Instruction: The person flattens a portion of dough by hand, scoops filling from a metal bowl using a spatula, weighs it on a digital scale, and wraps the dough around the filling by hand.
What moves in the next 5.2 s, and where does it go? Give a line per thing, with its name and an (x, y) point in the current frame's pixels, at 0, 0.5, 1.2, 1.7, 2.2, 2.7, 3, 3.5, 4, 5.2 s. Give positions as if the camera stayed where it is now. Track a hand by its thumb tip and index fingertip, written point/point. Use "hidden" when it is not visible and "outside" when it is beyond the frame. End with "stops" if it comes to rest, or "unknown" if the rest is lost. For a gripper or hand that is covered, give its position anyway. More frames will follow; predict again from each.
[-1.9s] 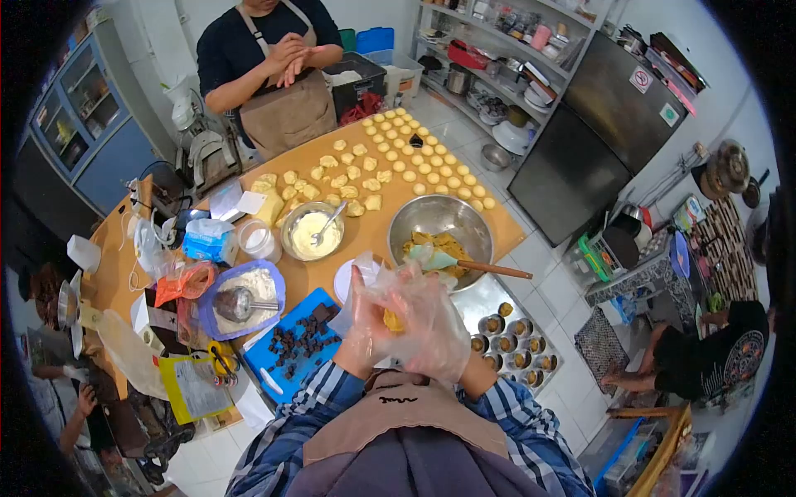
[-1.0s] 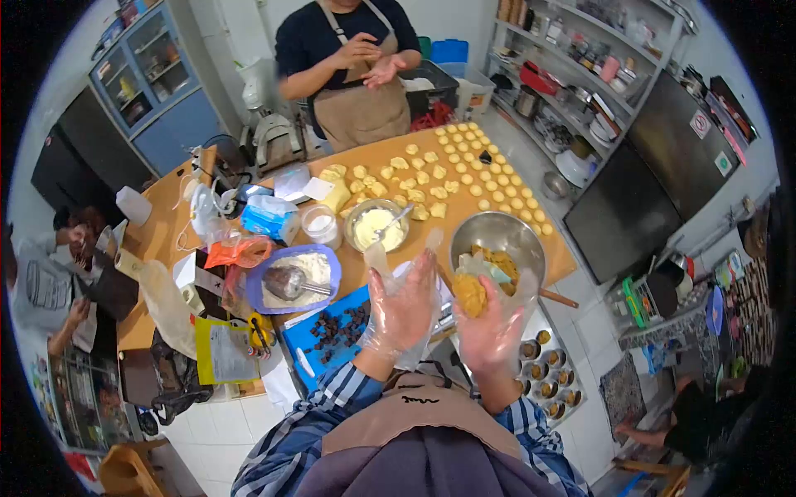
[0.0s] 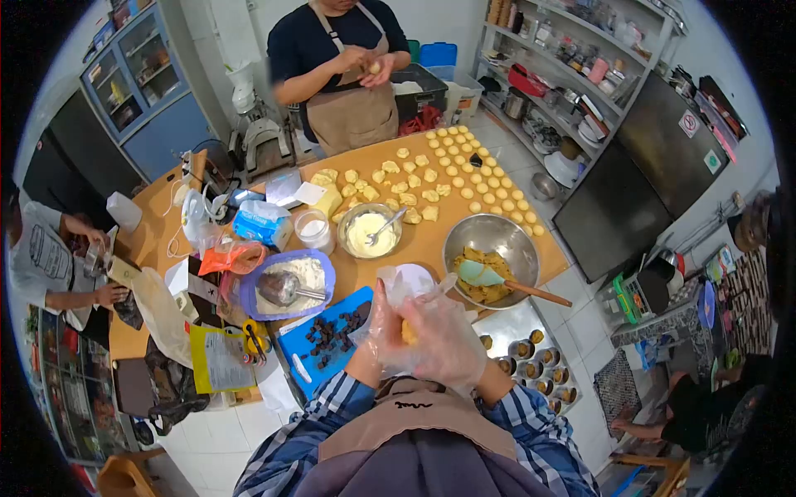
round ball of golden dough: (409, 331) (433, 301) (411, 310) (428, 313) (424, 316) (404, 303) (394, 286) (390, 287) (390, 286) (400, 295)
left hand: (373, 278)/(433, 287) (359, 274)/(408, 251) (373, 271)/(427, 268) (394, 264)/(454, 270) (383, 267)/(441, 265) (352, 266)/(410, 244) (336, 269)/(387, 236) (335, 268)/(390, 243) (335, 268)/(390, 241) (351, 260)/(409, 241)
right hand: (408, 356)/(407, 304) (500, 292)/(445, 274) (416, 334)/(410, 302) (468, 293)/(435, 291) (462, 307)/(443, 270) (439, 315)/(427, 271) (436, 330)/(436, 280) (466, 339)/(471, 267) (413, 359)/(445, 285) (416, 332)/(443, 259)

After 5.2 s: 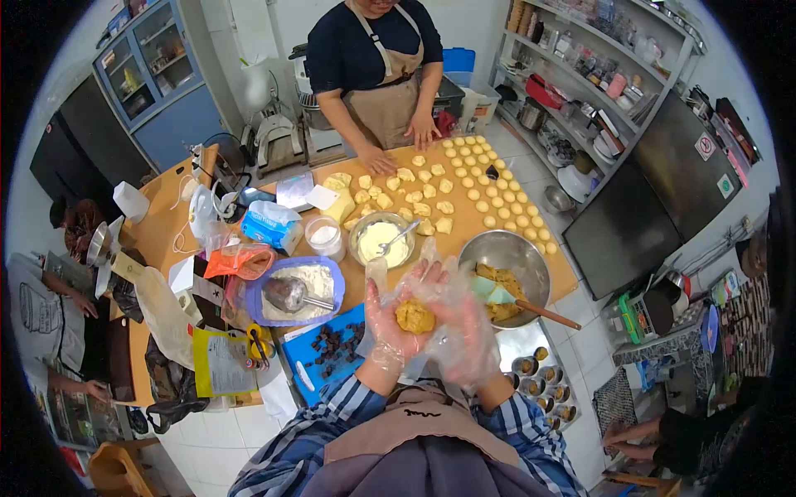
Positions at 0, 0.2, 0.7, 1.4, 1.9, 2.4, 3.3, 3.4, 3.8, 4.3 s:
round ball of golden dough: (414, 317) (416, 313) (413, 313) (390, 297) (398, 299) (400, 288) (393, 301) (399, 298) (406, 295) (413, 289)
left hand: (365, 278)/(426, 261) (365, 274)/(427, 259) (364, 265)/(432, 259) (334, 262)/(395, 238) (343, 262)/(404, 245) (372, 260)/(398, 232) (356, 270)/(404, 263) (357, 270)/(406, 262) (369, 260)/(423, 256) (381, 251)/(431, 251)
right hand: (430, 360)/(464, 288) (427, 341)/(440, 288) (436, 321)/(417, 306) (393, 337)/(417, 276) (416, 339)/(418, 273) (442, 323)/(443, 273) (444, 307)/(413, 274) (453, 299)/(416, 272) (456, 290)/(422, 266) (434, 279)/(418, 247)

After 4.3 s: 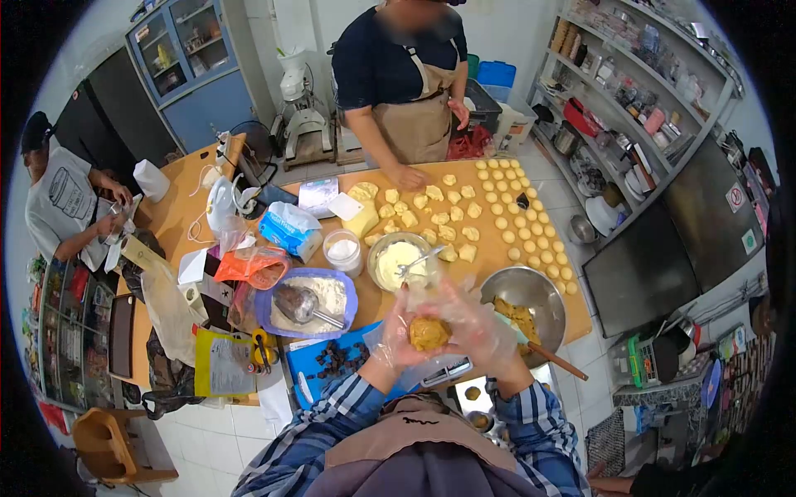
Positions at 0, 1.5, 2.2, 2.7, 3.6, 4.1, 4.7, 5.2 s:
round ball of golden dough: (428, 333) (404, 322) (421, 332) (477, 347) (475, 408) (522, 420) (518, 392) (515, 376)
left hand: (400, 285)/(452, 292) (373, 374)/(337, 275) (374, 294)/(442, 272) (456, 321)/(447, 291) (467, 392)/(492, 396) (363, 315)/(408, 320) (334, 347)/(373, 326) (348, 337)/(389, 319)
right hand: (451, 331)/(439, 291) (482, 356)/(444, 310) (437, 380)/(458, 319) (527, 354)/(485, 322) (529, 389)/(470, 379) (531, 414)/(525, 409) (513, 376)/(519, 371) (580, 392)/(578, 388)

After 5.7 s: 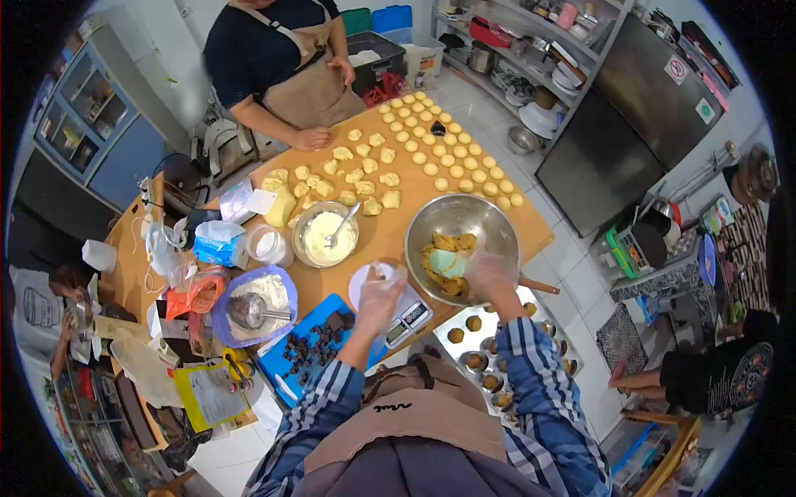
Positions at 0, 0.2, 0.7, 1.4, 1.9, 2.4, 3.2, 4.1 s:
mint green spatula with wooden handle: (479, 271) (476, 275) (490, 255) (472, 266) (431, 289) (416, 304) (473, 288) (497, 275)
rough lump of golden dough: hidden hidden hidden (429, 245) (383, 265) (366, 280) (368, 288) (373, 289)
left hand: (401, 279)/(385, 268) (419, 272)/(410, 269) (417, 269)/(414, 265) (420, 270)/(416, 264) (324, 268)/(352, 269) (335, 264)/(370, 261) (352, 267)/(367, 269) (259, 309)/(297, 288)
right hand: (475, 267)/(480, 255) (468, 274)/(469, 266) (480, 249)/(480, 251) (452, 257)/(458, 263) (418, 288)/(424, 285) (407, 307)/(413, 302) (465, 295)/(467, 301) (483, 270)/(483, 269)

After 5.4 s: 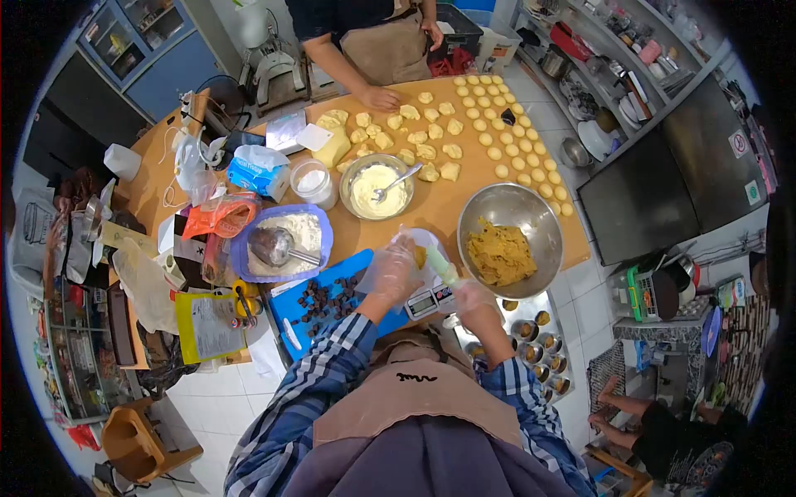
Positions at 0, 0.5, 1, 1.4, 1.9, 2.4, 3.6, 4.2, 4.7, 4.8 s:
mint green spatula with wooden handle: (461, 290) (457, 287) (453, 280) (468, 278) (515, 284) (565, 290) (451, 273) (446, 279) (489, 269) (513, 269)
left hand: (420, 275)/(410, 245) (414, 264)/(409, 253) (415, 265)/(407, 250) (428, 257)/(414, 242) (438, 235)/(428, 229) (490, 223)/(474, 199) (377, 228)/(390, 239) (385, 224)/(396, 238) (369, 220)/(385, 230) (359, 217)/(381, 226)
right hand: (457, 291)/(460, 295) (450, 288)/(452, 288) (452, 279)/(452, 279) (460, 279)/(465, 284) (508, 289)/(509, 292) (561, 292)/(557, 299) (445, 270)/(445, 270) (438, 279)/(436, 276) (484, 272)/(483, 275) (505, 274)/(505, 274)

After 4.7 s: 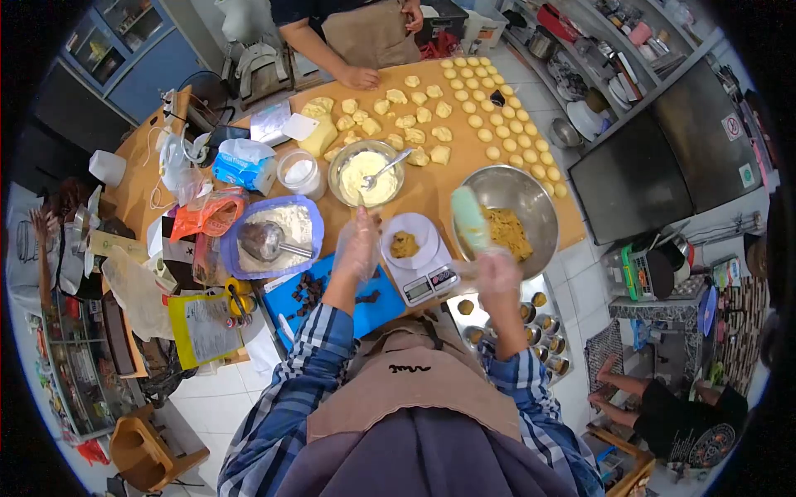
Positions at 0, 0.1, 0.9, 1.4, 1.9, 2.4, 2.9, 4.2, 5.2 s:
mint green spatula with wooden handle: (486, 253) (510, 252) (527, 258) (543, 263) (454, 279) (440, 280) (441, 272) (531, 249) (442, 262)
left hand: (360, 208)/(377, 218) (350, 206)/(372, 214) (331, 217)/(356, 218) (337, 223)/(358, 225) (363, 226)/(373, 234) (373, 228)/(383, 247) (377, 226)/(385, 242) (332, 225)/(352, 222) (322, 222)/(341, 218)
right hand: (481, 257)/(480, 260) (502, 258)/(502, 258) (521, 261)/(521, 263) (539, 262)/(539, 262) (451, 282)/(449, 283) (435, 283)/(435, 284) (434, 287)/(437, 282) (526, 249)/(525, 253) (443, 269)/(443, 264)

